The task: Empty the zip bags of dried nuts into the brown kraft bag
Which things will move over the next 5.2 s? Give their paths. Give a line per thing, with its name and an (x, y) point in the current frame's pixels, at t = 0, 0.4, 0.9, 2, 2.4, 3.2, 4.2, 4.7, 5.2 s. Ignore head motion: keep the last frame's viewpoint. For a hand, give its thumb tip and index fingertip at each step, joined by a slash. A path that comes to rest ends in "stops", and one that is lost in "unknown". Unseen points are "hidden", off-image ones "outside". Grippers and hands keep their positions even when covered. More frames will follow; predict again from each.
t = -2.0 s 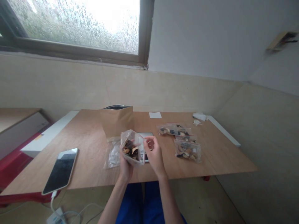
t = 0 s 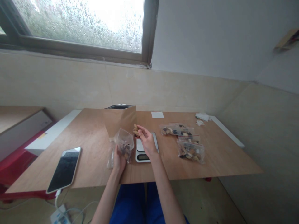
handful of dried nuts: (136, 130) (125, 100) (117, 106) hidden hidden hidden hidden hidden hidden
handful of dried nuts: hidden hidden hidden hidden hidden (126, 148) (117, 104) hidden hidden
right hand: (138, 129)/(136, 125) (124, 101)/(122, 97) (119, 108)/(114, 105) (124, 146)/(120, 148) (126, 160)/(122, 146) (125, 154)/(123, 149) (117, 101)/(114, 102) (117, 111)/(113, 111) (126, 152)/(126, 153)

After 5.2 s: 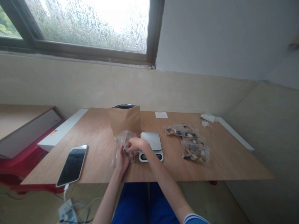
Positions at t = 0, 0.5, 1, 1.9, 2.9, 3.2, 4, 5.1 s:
clear zip bag of dried nuts: (126, 144) (128, 148) (131, 138) (128, 137) (128, 138) (129, 139) (135, 142) (132, 148)
handful of dried nuts: hidden (128, 150) (130, 141) (132, 136) (124, 106) hidden hidden hidden
left hand: (125, 144)/(127, 139) (124, 143)/(128, 140) (126, 144)/(128, 142) (125, 145)/(125, 142) (125, 144)/(127, 140) (125, 144)/(128, 140) (127, 145)/(129, 142) (125, 136)/(125, 143)
right hand: (129, 151)/(129, 153) (128, 156)/(128, 154) (129, 144)/(128, 145) (132, 135)/(129, 134) (124, 106)/(120, 106) (125, 111)/(121, 112) (140, 132)/(137, 135) (141, 157)/(140, 157)

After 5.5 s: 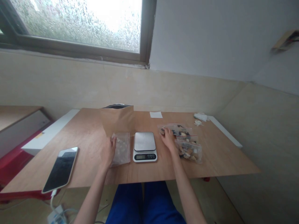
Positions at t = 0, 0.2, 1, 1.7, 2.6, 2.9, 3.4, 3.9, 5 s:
clear zip bag of dried nuts: (168, 131) (167, 131) (153, 139) (138, 148) (144, 147) (137, 148) (132, 149) (130, 145) (121, 148)
left hand: (115, 138)/(115, 140) (114, 139)/(109, 137) (131, 146)/(133, 140) (134, 142)/(135, 149) (130, 143)/(130, 153) (135, 146)/(139, 145) (121, 143)/(131, 141) (123, 143)/(126, 139) (120, 146)/(122, 141)
right hand: (163, 135)/(162, 130) (165, 135)/(164, 129) (161, 133)/(157, 134) (135, 143)/(136, 149) (154, 138)/(156, 145) (147, 137)/(147, 146) (137, 142)/(134, 138) (123, 147)/(123, 138) (120, 132)/(121, 133)

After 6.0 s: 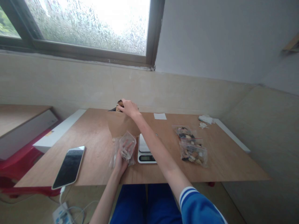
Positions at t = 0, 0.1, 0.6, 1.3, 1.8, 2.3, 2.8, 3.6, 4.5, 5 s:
clear zip bag of dried nuts: (127, 146) (127, 146) (127, 146) (127, 146) (127, 145) (126, 146) (131, 152) (133, 153) (131, 153) (128, 149)
handful of dried nuts: (120, 104) (119, 105) (124, 97) (117, 106) hidden hidden hidden hidden hidden hidden
handful of dried nuts: hidden hidden hidden hidden hidden hidden hidden hidden (132, 151) (136, 120)
right hand: (118, 106)/(121, 105) (117, 108)/(120, 106) (121, 98)/(123, 100) (115, 108)/(118, 105) (122, 110)/(121, 109) (125, 119)/(119, 121) (129, 155)/(130, 159) (130, 164)/(133, 162) (133, 154)/(130, 155) (136, 119)/(135, 117)

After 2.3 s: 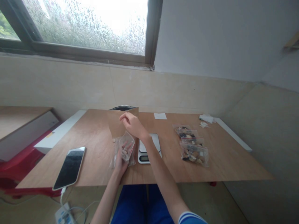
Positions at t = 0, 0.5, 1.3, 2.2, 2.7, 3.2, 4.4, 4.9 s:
clear zip bag of dried nuts: (127, 146) (131, 152) (133, 153) (131, 153) (128, 149) stops
handful of dried nuts: hidden hidden hidden (132, 151) (136, 120) (123, 103) hidden hidden
right hand: (124, 119)/(119, 122) (129, 155)/(130, 159) (130, 164)/(133, 163) (133, 154)/(130, 155) (135, 119)/(135, 117) (126, 104)/(120, 102) (124, 109)/(122, 104) (130, 120)/(129, 118)

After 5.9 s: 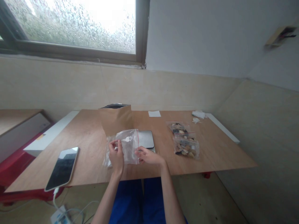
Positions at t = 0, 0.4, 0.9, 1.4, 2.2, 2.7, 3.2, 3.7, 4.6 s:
clear zip bag of dried nuts: (128, 147) (125, 145) (117, 148) (118, 150) (115, 149) stops
clear zip bag of dried nuts: (186, 148) (186, 148) (187, 147) (185, 146) (137, 143) (136, 149) (141, 144) (134, 145) (130, 147)
left hand: (120, 141)/(118, 141) (117, 139)/(115, 140) (112, 142)/(103, 139) (124, 149)/(123, 143) (139, 139)/(140, 144) (137, 143)/(136, 149) (128, 139)/(132, 145) (125, 141)/(134, 139) (122, 141)/(126, 139)
right hand: (134, 153)/(134, 154) (137, 157)/(136, 155) (182, 141)/(181, 138) (183, 139)/(183, 140) (139, 138)/(136, 142) (137, 145)/(140, 152) (151, 136)/(152, 144) (146, 138)/(142, 137) (128, 143)/(130, 140)

